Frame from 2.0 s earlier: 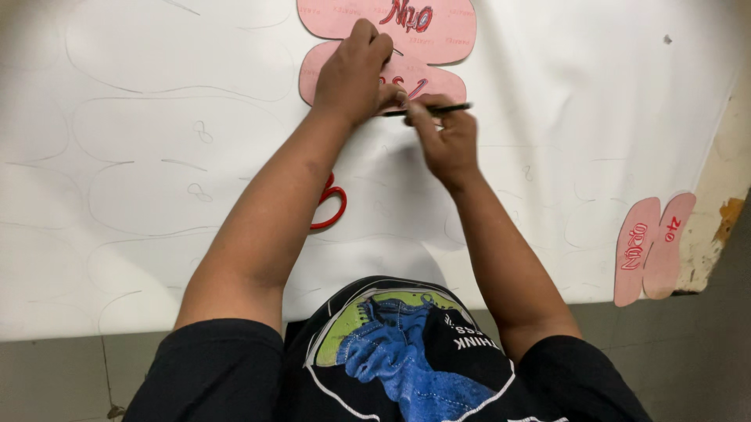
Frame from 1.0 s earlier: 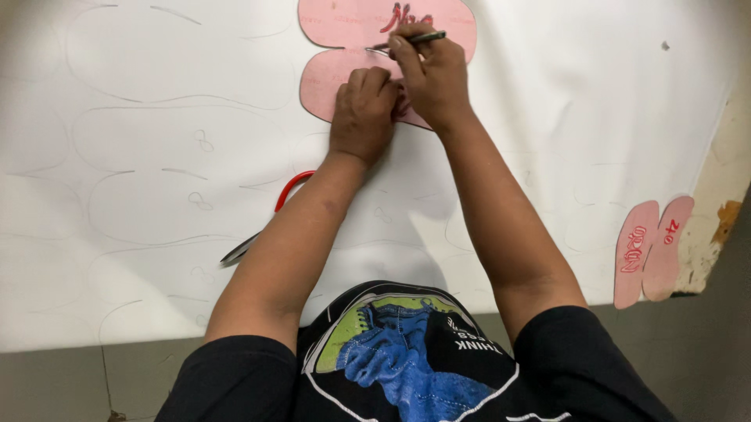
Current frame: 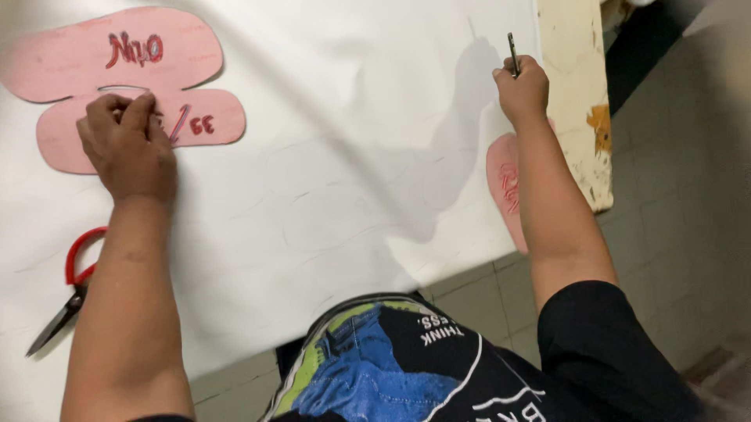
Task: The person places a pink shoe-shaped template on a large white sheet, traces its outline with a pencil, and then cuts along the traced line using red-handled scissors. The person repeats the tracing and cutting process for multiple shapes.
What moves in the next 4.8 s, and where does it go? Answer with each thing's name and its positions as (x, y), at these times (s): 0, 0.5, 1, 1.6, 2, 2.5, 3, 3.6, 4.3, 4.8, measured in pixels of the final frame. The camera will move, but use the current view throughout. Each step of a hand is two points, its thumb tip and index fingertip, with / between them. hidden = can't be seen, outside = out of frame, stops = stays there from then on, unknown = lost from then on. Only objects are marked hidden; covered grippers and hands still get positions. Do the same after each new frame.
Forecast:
pink shoe template marked 39/38: (124, 91) (124, 91) (124, 91) (112, 87) (235, 62) (311, 55) (302, 63) stops
dark pencil: (514, 57) outside outside (219, 63) (320, 65) (401, 58) (394, 58) (393, 65) (386, 70) (373, 55)
large white sheet: (264, 182) (276, 163) (281, 163) (294, 180) stops
left hand: (163, 121)/(151, 102) (223, 100)/(157, 79) (219, 103)/(179, 80) (182, 114)/(146, 91) (167, 121)/(111, 103) (248, 134)/(221, 117) (254, 133)/(241, 124) (255, 134)/(240, 125) (254, 134)/(240, 126) (350, 118)/(340, 104)
right hand: (495, 71)/(507, 65) outside outside (211, 89)/(221, 99) (316, 85)/(324, 93) (387, 82)/(390, 64) (383, 81)/(378, 66) (381, 86)/(378, 70) (378, 87)/(378, 77) (367, 76)/(370, 62)

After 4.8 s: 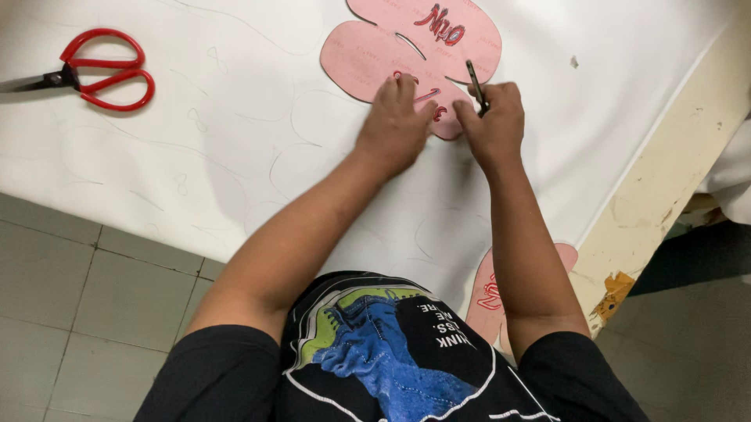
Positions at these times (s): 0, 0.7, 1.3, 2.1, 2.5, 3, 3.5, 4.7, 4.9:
dark pencil: (476, 87) (409, 86) (367, 6) (479, 45) (532, 63) (491, 92) (459, 136) (465, 55) (437, 45)
left hand: (417, 123)/(418, 106) (444, 142)/(441, 113) (444, 147)/(445, 104) (444, 148)/(437, 112) (426, 140)/(429, 122) (431, 131)/(431, 122) (431, 51)/(431, 92) (426, 113)/(426, 99) (424, 115)/(424, 106)
right hand: (458, 99)/(470, 91) (395, 98)/(406, 100) (350, 14)/(359, 16) unknown

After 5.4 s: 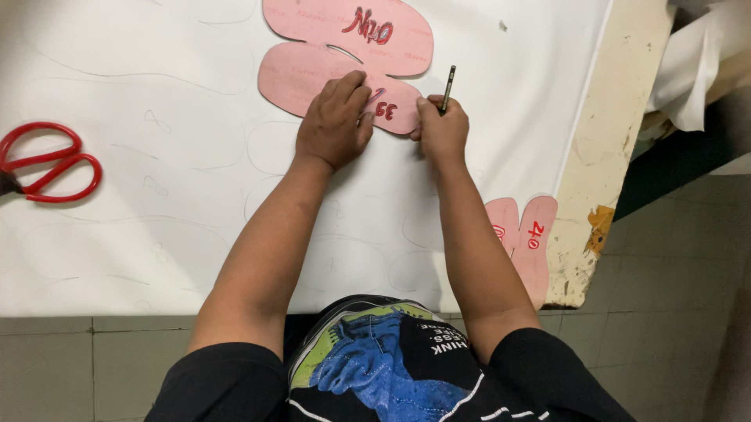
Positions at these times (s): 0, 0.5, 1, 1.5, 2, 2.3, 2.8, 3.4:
pink shoe template marked 39/38: (346, 59) (619, 66) (482, 77) (478, 88) (480, 90) (481, 96) (481, 91) (478, 91)
dark pencil: (448, 90) (636, 141) (566, 119) (552, 123) stops
left hand: (368, 117)/(367, 89) (345, 94)/(328, 69) (405, 128)/(384, 90) (424, 131)/(414, 109) (422, 131)/(415, 109) (423, 133)/(417, 111) (425, 132)/(417, 110) (433, 137)/(438, 125)
right hand: (419, 99)/(420, 103) (614, 119)/(612, 124) (534, 129)/(545, 124) (531, 134)/(535, 129) (530, 136)/(537, 133) stops

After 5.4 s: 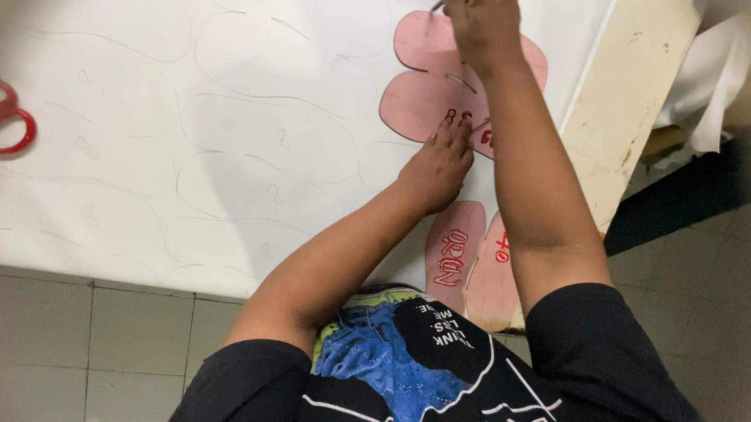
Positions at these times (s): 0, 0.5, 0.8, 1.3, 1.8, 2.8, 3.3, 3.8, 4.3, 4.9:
pink shoe template marked 40: (475, 265) (475, 265) (475, 265) (475, 265) (475, 265) (475, 265) (475, 265) (475, 265) (478, 269) (509, 228)
dark pencil: (439, 6) (580, 97) (548, 116) (528, 163) (475, 145) (549, 152) (498, 82) (498, 77) (540, 238) (615, 249)
left hand: (454, 175)/(467, 140) (455, 175)/(468, 141) (455, 173)/(468, 142) (474, 116)/(459, 134) (464, 84)/(465, 122) (458, 122)/(457, 131) (451, 145)/(463, 132) (450, 146)/(459, 137) (428, 171)/(445, 152) (385, 242)/(388, 213)
right hand: outside/(466, 3) (558, 91)/(557, 93) (526, 110)/(524, 111) (502, 154)/(502, 155) (441, 145)/(441, 142) (519, 144)/(520, 141) (482, 77)/(477, 77) (483, 76)/(477, 78) (498, 238)/(540, 229) (556, 212)/(553, 217)

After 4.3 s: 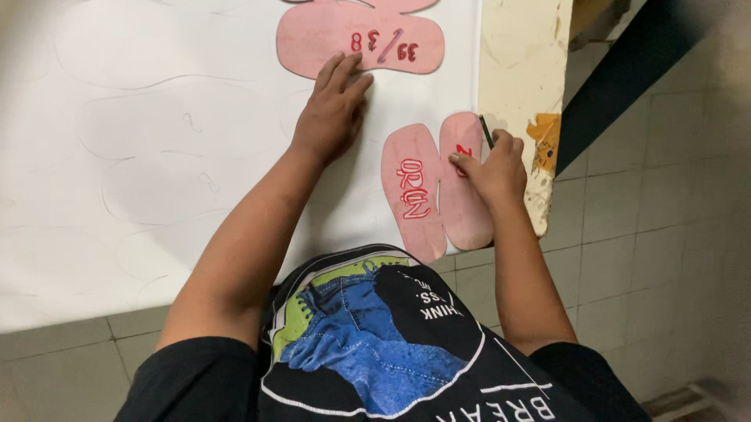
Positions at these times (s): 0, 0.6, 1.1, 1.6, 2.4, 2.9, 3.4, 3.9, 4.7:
pink shoe template marked 40: (438, 188) (448, 131) outside stops
dark pencil: (487, 134) (550, 109) (337, 41) outside (252, 16) (252, 16) (252, 16) hidden hidden
red-handled scissors: hidden hidden outside outside (288, 214) (532, 142) (518, 119) (551, 122) (540, 108)
large white sheet: (235, 143) (235, 143) (235, 143) (235, 143) (235, 143) (235, 143) (235, 143) (269, 159) (280, 162)
left hand: (358, 106)/(367, 79) (341, 193)/(333, 162) (237, 185)/(216, 161) outside (305, 243)/(285, 179) (411, 142)/(378, 97) (381, 86)/(347, 47) (432, 147)/(429, 130) (462, 120)/(457, 121)
right hand: (457, 154)/(496, 131) (497, 101)/(497, 109) (345, 50)/(340, 39) (284, 3)/outside (373, 196)/(357, 190) (495, 174)/(492, 149) (493, 154)/(491, 134) (538, 146)/(535, 130) (522, 128)/(521, 122)

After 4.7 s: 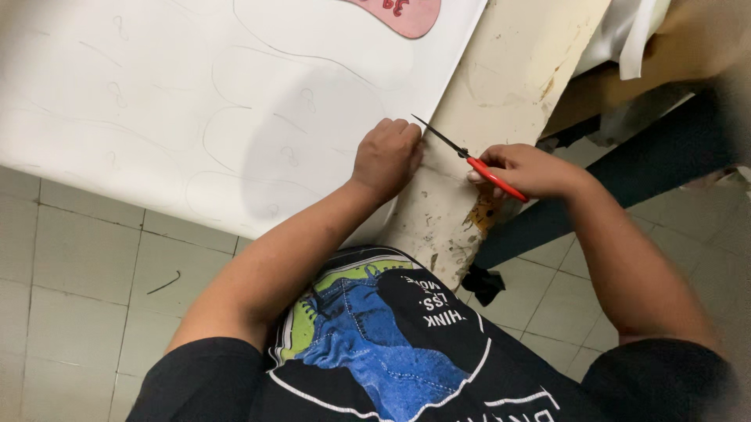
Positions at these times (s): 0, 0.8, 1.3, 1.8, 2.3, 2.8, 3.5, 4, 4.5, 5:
red-handled scissors: (469, 158) (448, 143) (440, 134) (432, 124) (420, 113) (403, 104) (368, 81) (339, 67) (313, 67) (272, 65)
large white sheet: (241, 105) (235, 107) (239, 106) (249, 110) (255, 114) (261, 111) (251, 112) (245, 115) stops
left hand: (419, 145)/(414, 143) (417, 140)/(408, 140) (415, 144)/(409, 140) (411, 144)/(403, 132) (399, 140)/(403, 140) (384, 126)/(385, 135) (387, 118)/(362, 109) (373, 124)/(363, 109) (367, 127)/(363, 107) (365, 130)/(364, 113)
right hand: (468, 177)/(479, 175) (454, 163)/(467, 168) (442, 150)/(449, 157) (435, 138)/(446, 148) (423, 127)/(431, 138) (411, 118)/(422, 129) (387, 95)/(399, 103) (370, 83)/(387, 90) (352, 78)/(366, 86) (310, 72)/(341, 85)

